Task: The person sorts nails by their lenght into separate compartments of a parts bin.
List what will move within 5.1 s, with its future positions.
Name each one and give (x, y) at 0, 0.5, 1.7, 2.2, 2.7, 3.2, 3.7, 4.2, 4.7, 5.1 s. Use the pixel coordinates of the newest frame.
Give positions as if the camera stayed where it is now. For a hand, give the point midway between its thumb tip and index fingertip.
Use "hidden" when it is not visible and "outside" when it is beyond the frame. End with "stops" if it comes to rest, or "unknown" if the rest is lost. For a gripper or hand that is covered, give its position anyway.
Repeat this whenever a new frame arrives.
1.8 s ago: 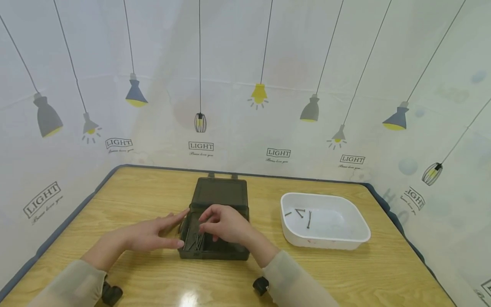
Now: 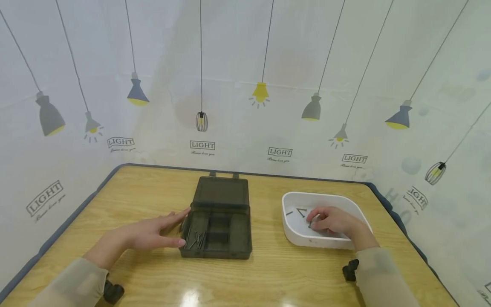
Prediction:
short metal nail: (310, 223) (309, 224) (309, 224) (306, 214) (295, 206) (269, 210) (248, 213) (242, 218) (240, 222) (232, 230)
right hand: (307, 221) (307, 222) (306, 221) (304, 212) (293, 206) (270, 208) (250, 212) (244, 215) stops

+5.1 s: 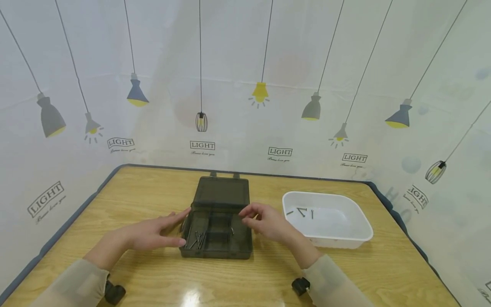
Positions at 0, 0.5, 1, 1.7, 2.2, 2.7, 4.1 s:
right hand: (243, 216) (262, 207) (297, 199) (310, 211) (311, 212) (311, 216) (310, 212)

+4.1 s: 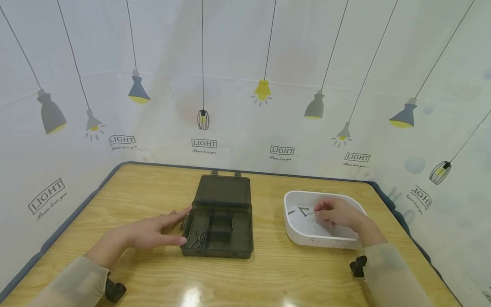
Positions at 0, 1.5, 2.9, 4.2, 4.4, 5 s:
short metal nail: (311, 212) (276, 204) (242, 223) (249, 229) stops
right hand: (312, 211) (275, 198) (244, 216) (279, 200) (292, 200) (302, 209)

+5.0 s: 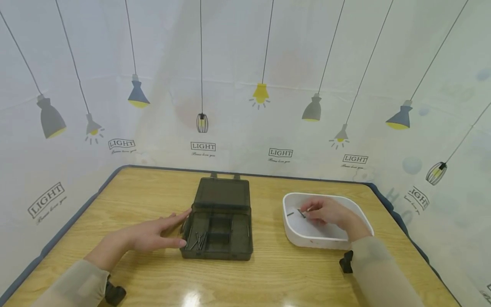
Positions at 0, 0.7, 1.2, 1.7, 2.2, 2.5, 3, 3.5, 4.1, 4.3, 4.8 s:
short metal nail: (302, 214) (302, 214) (302, 217) (302, 218) (303, 218) (303, 218) (303, 216) (302, 206) (288, 201) (280, 205) (265, 209)
right hand: (301, 211) (300, 214) (300, 216) (301, 217) (301, 217) (301, 217) (300, 214) (300, 204) (287, 199) (280, 201) (265, 206)

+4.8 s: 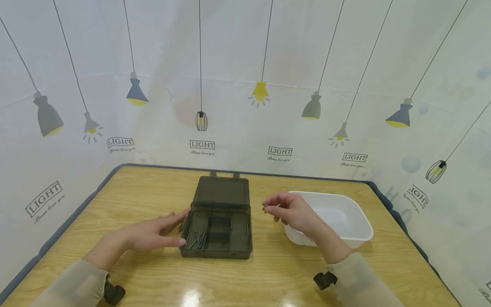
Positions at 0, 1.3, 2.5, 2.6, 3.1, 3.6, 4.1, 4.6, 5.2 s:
short metal nail: (265, 208) (244, 221) (236, 238) stops
right hand: (265, 205) (246, 218) (280, 199) (284, 198) (299, 199) (302, 207) (301, 212) (302, 215) (302, 216)

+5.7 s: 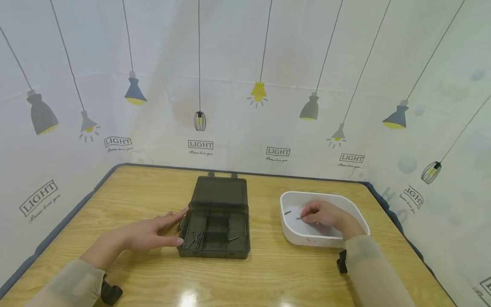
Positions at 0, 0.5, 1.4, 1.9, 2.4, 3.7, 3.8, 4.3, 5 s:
short metal nail: (300, 218) (301, 212) (298, 200) (284, 196) (267, 198) (243, 218) (243, 219) (233, 232) (233, 232)
right hand: (301, 216) (301, 211) (296, 199) (283, 198) (267, 197) (244, 217) (244, 217) (246, 215) (272, 202)

